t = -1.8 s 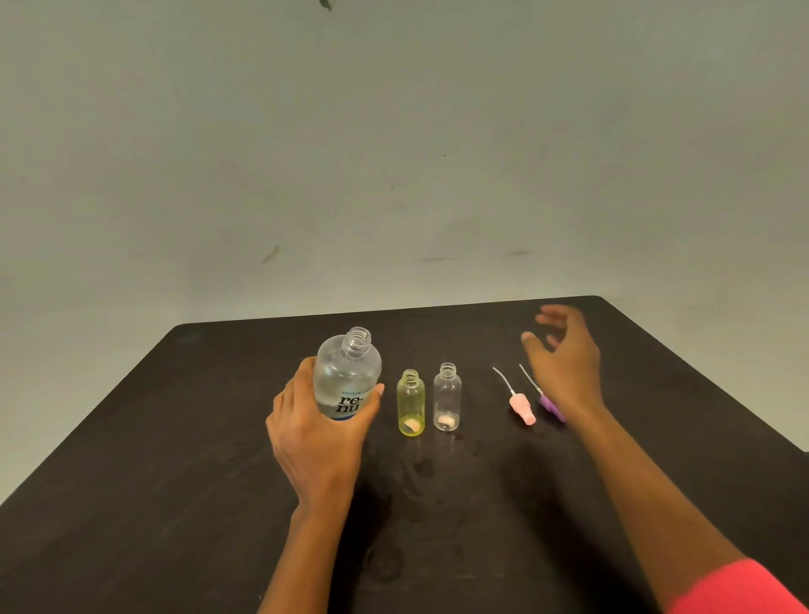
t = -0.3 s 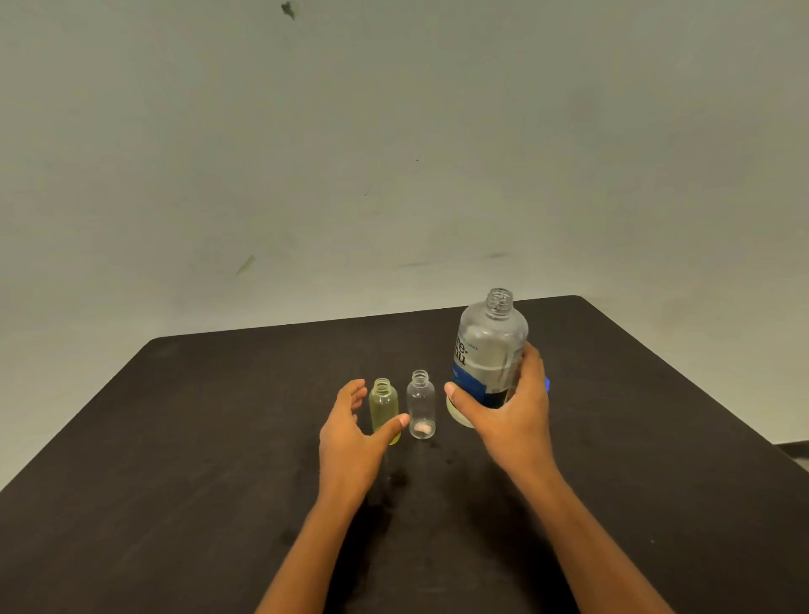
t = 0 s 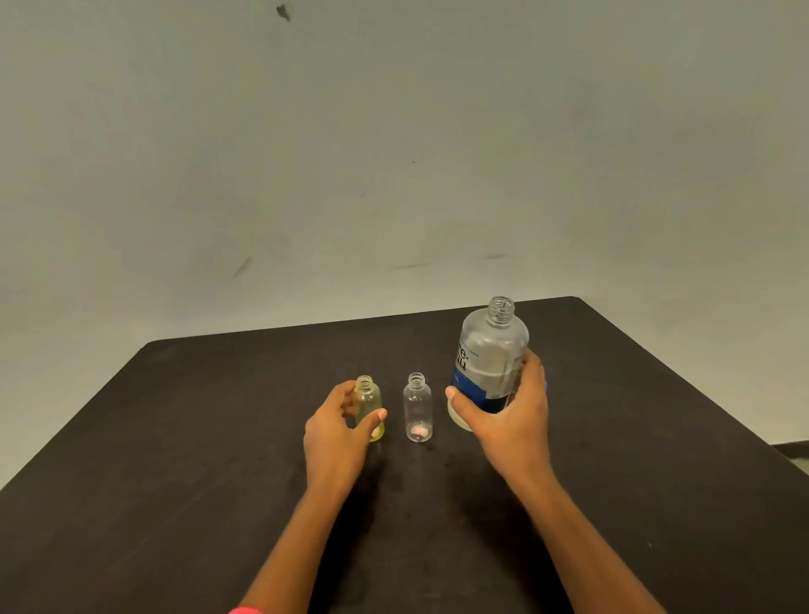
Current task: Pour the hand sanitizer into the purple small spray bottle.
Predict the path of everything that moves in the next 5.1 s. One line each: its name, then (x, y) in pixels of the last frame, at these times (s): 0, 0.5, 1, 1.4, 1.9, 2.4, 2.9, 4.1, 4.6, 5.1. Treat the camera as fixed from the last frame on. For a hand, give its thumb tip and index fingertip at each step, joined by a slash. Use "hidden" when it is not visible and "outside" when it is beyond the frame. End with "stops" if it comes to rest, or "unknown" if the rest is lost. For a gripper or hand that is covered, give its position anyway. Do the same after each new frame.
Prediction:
large clear sanitizer bottle with blue label: (488, 366) (495, 366) (491, 367) (464, 387) (426, 405) (412, 384) (424, 381) (436, 383) (440, 382) (442, 381)
small yellow bottle: (368, 408) (318, 389) stops
small clear purple-tinted bottle: (417, 408) (417, 408) (419, 407) (346, 405) (322, 406) (325, 407) (339, 411) (346, 416) stops
left hand: (383, 410)/(357, 380) (340, 391)/(296, 362) (441, 417)/(412, 375) (365, 412)/(343, 376) (344, 417)/(318, 385) (343, 421)/(323, 382) (355, 424)/(338, 383) (363, 428)/(345, 386) stops
right hand: (447, 393)/(504, 341) (452, 392)/(510, 344) (451, 393)/(509, 343) (427, 413)/(472, 362) (396, 429)/(433, 367) (403, 415)/(419, 349) (424, 407)/(431, 343) (435, 417)/(431, 348) (443, 412)/(432, 346) (447, 404)/(432, 344)

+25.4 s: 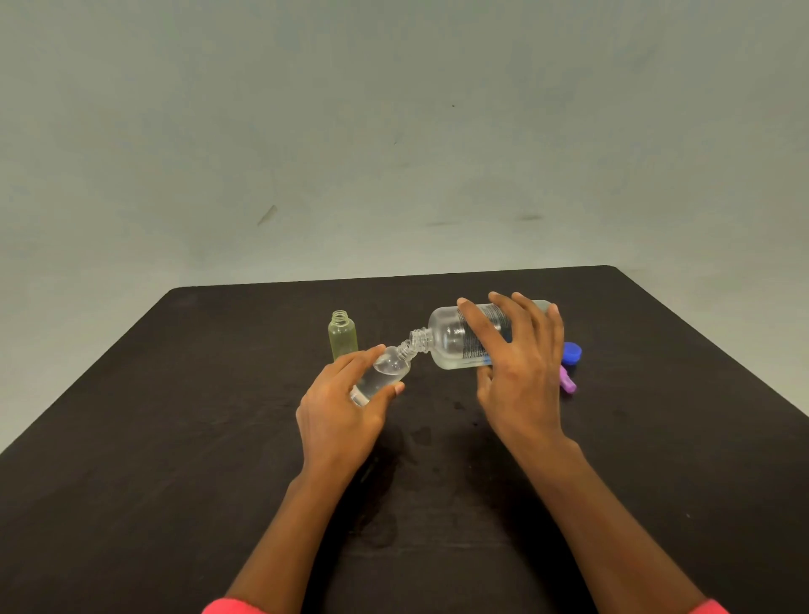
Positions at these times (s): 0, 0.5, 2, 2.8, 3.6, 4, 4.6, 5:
small clear purple-tinted bottle: (382, 373) (381, 374) (381, 373) (382, 373) (385, 373) (337, 355) (274, 372) (274, 370)
left hand: (401, 386)/(387, 346) (400, 386)/(385, 344) (400, 386)/(385, 344) (400, 385)/(386, 345) (403, 386)/(387, 349) (356, 360)/(336, 335) (287, 366)/(258, 361) (294, 353)/(214, 324)
right hand: (497, 357)/(472, 295) (497, 358)/(473, 296) (498, 360)/(472, 296) (497, 359)/(473, 296) (480, 370)/(473, 300) stops

